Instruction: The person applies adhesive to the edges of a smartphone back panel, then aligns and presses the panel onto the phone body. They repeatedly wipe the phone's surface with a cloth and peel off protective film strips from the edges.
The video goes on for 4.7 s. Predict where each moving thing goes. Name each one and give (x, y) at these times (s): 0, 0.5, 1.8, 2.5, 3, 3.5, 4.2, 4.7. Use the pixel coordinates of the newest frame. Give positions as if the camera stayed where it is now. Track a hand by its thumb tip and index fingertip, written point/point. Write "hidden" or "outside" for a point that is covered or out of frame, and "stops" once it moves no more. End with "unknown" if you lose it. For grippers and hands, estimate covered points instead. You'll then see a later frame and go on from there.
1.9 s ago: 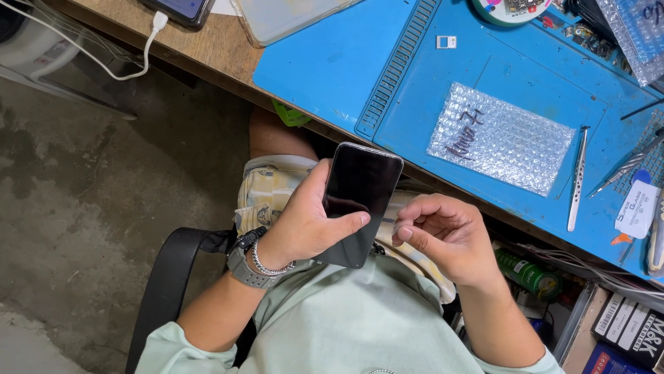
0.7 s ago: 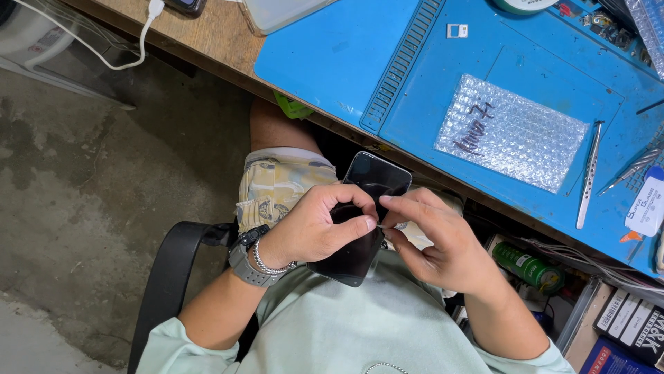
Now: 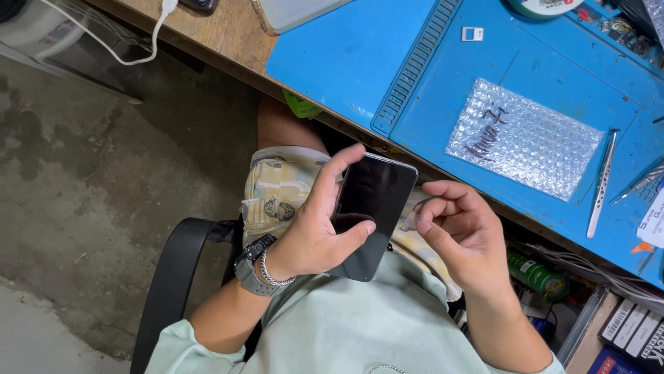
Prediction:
blue-purple Huawei smartphone: (371, 213) (366, 210) (366, 208) (369, 214) (372, 230) (368, 234) (357, 272) (341, 278)
small clear tape strip: (414, 214) (391, 224) (392, 224) (396, 229) (398, 246) hidden hidden hidden
left hand: (365, 218)/(357, 140) (374, 219)/(362, 161) (388, 220)/(360, 168) (392, 236)/(366, 174) (388, 240)/(386, 191) (390, 258)/(385, 247) (373, 286)/(389, 280) (359, 301)/(382, 287)
right hand: (420, 224)/(428, 186) (393, 237)/(393, 207) (395, 238)/(394, 211) (396, 240)/(395, 214) (401, 254)/(399, 222) (411, 242)/(412, 209) (411, 275)/(406, 269) (393, 285)/(377, 273)

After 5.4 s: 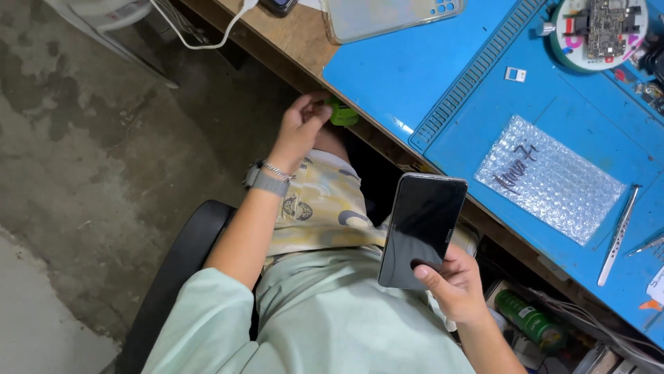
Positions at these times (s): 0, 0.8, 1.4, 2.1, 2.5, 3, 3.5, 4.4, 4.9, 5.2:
blue-purple Huawei smartphone: (422, 231) (429, 229) (427, 227) (428, 226) (419, 227) (421, 230) (392, 224) (401, 243) (389, 237) (388, 236)
small clear tape strip: hidden hidden hidden hidden hidden hidden hidden (420, 216) (430, 240) (426, 236)
left hand: (328, 109)/(330, 96) (346, 115)/(347, 116) (351, 122)/(353, 122) (345, 125)/(345, 131) (347, 125)/(347, 125) (346, 122)/(351, 124) (384, 238)/(398, 226) (408, 261)/(424, 202) (410, 231)/(401, 222) (415, 228)/(401, 219)
right hand: (420, 268)/(416, 256) (427, 267)/(423, 246) (426, 265)/(422, 244) (425, 261)/(422, 244) (419, 261)/(415, 253) (421, 265)/(416, 255) (399, 261)/(396, 256) (423, 215)/(430, 212) (436, 241)/(437, 248) (432, 240)/(434, 246)

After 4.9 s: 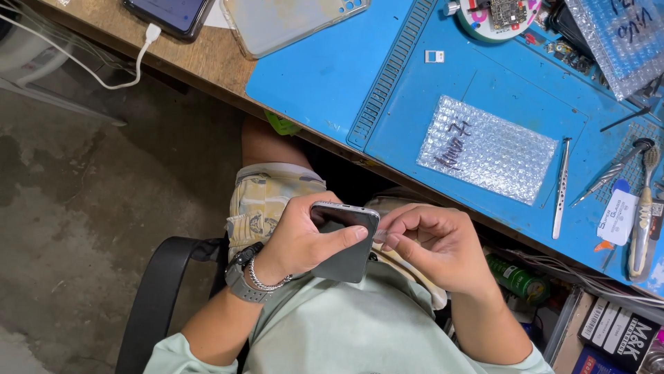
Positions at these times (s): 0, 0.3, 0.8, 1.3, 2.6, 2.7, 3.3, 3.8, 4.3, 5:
blue-purple Huawei smartphone: (343, 243) (342, 243) (340, 242) (340, 252) (359, 257) (359, 259) (346, 274) (359, 246) (377, 250) (379, 249)
left hand: (362, 233)/(353, 226) (367, 229)/(352, 223) (371, 229)/(346, 223) (370, 238)/(347, 227) (364, 301)/(383, 296) (358, 301)/(386, 295) (368, 304)/(347, 278) (301, 201)/(314, 174) (285, 127)/(284, 109) (298, 132)/(302, 124)
right hand: (388, 238)/(390, 244) (384, 238)/(388, 242) (382, 235)/(384, 238) (378, 242)/(380, 244) (399, 295)/(399, 284) (403, 299)/(399, 288) (387, 292)/(373, 273) (363, 260)/(356, 247) (378, 267)/(377, 258) (380, 266)/(382, 260)

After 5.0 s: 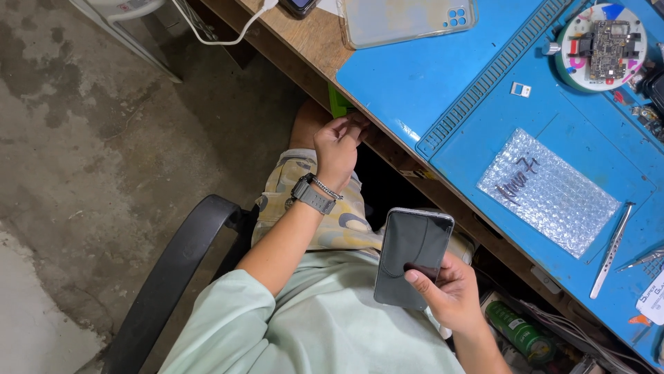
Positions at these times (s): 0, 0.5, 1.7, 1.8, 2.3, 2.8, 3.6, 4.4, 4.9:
blue-purple Huawei smartphone: (413, 258) (414, 255) (406, 265) (406, 265) (386, 250) (388, 257) (388, 233) (468, 221) (495, 197)
small clear tape strip: hidden hidden hidden hidden hidden (419, 228) (428, 239) (554, 236) (542, 257)
left hand: (360, 126)/(366, 120) (355, 127)/(362, 127) (356, 127)/(357, 124) (359, 128)/(363, 126) (391, 251)/(406, 217) (402, 272)/(421, 227) (388, 211)/(395, 189) (434, 230)/(448, 210) (470, 215)/(465, 202)
right hand: (410, 274)/(413, 269) (411, 271)/(413, 262) (406, 279)/(412, 281) (406, 280)/(411, 283) (387, 278)/(393, 275) (421, 229)/(427, 216) (434, 247)/(458, 217) (584, 244)/(594, 237) (554, 260)/(564, 251)

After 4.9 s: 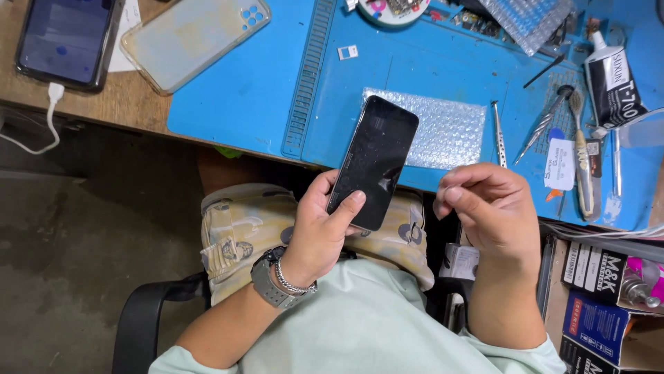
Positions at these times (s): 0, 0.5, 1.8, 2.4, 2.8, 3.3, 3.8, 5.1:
blue-purple Huawei smartphone: (373, 163) (371, 166) (372, 163) (372, 164) (374, 165) (373, 169) (371, 189) (278, 313)
small clear tape strip: (438, 195) (390, 225) (378, 223) (380, 224) (380, 224) (381, 225) hidden hidden
left hand: (359, 192)/(353, 179) (340, 181)/(362, 187) (379, 214)/(363, 195) (371, 214)/(353, 190) (383, 228)/(362, 188) (380, 213)/(369, 194) (378, 242)/(382, 218) (304, 277)/(342, 284)
right hand: (448, 193)/(451, 181) (393, 230)/(401, 210) (378, 230)/(394, 202) (379, 230)/(394, 202) (382, 229)/(396, 201) (386, 231)/(396, 204) (395, 247)/(417, 233) (392, 228)/(401, 196)

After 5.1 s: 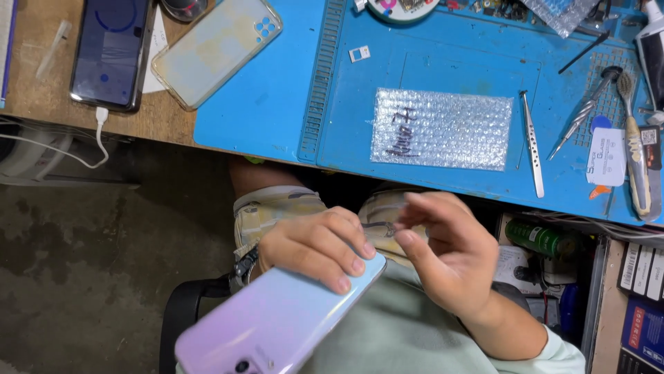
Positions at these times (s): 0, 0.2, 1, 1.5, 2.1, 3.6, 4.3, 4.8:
blue-purple Huawei smartphone: (280, 317) (288, 325) (276, 322) (381, 204) (413, 195) (398, 192) (399, 204) (387, 209)
left hand: (303, 282)/(346, 289) (311, 297)/(350, 297) (279, 295)/(340, 296) (363, 266)/(349, 215) (244, 149)/(251, 139) (261, 152)/(265, 159) (258, 151)/(260, 173) (281, 189)/(280, 187)
right hand: (403, 231)/(412, 198) (391, 287)/(396, 283) (373, 288)/(361, 270) (381, 254)/(380, 232) (413, 233)/(404, 205) (401, 228)/(392, 211) (401, 239)/(393, 224) (389, 244)/(382, 226)

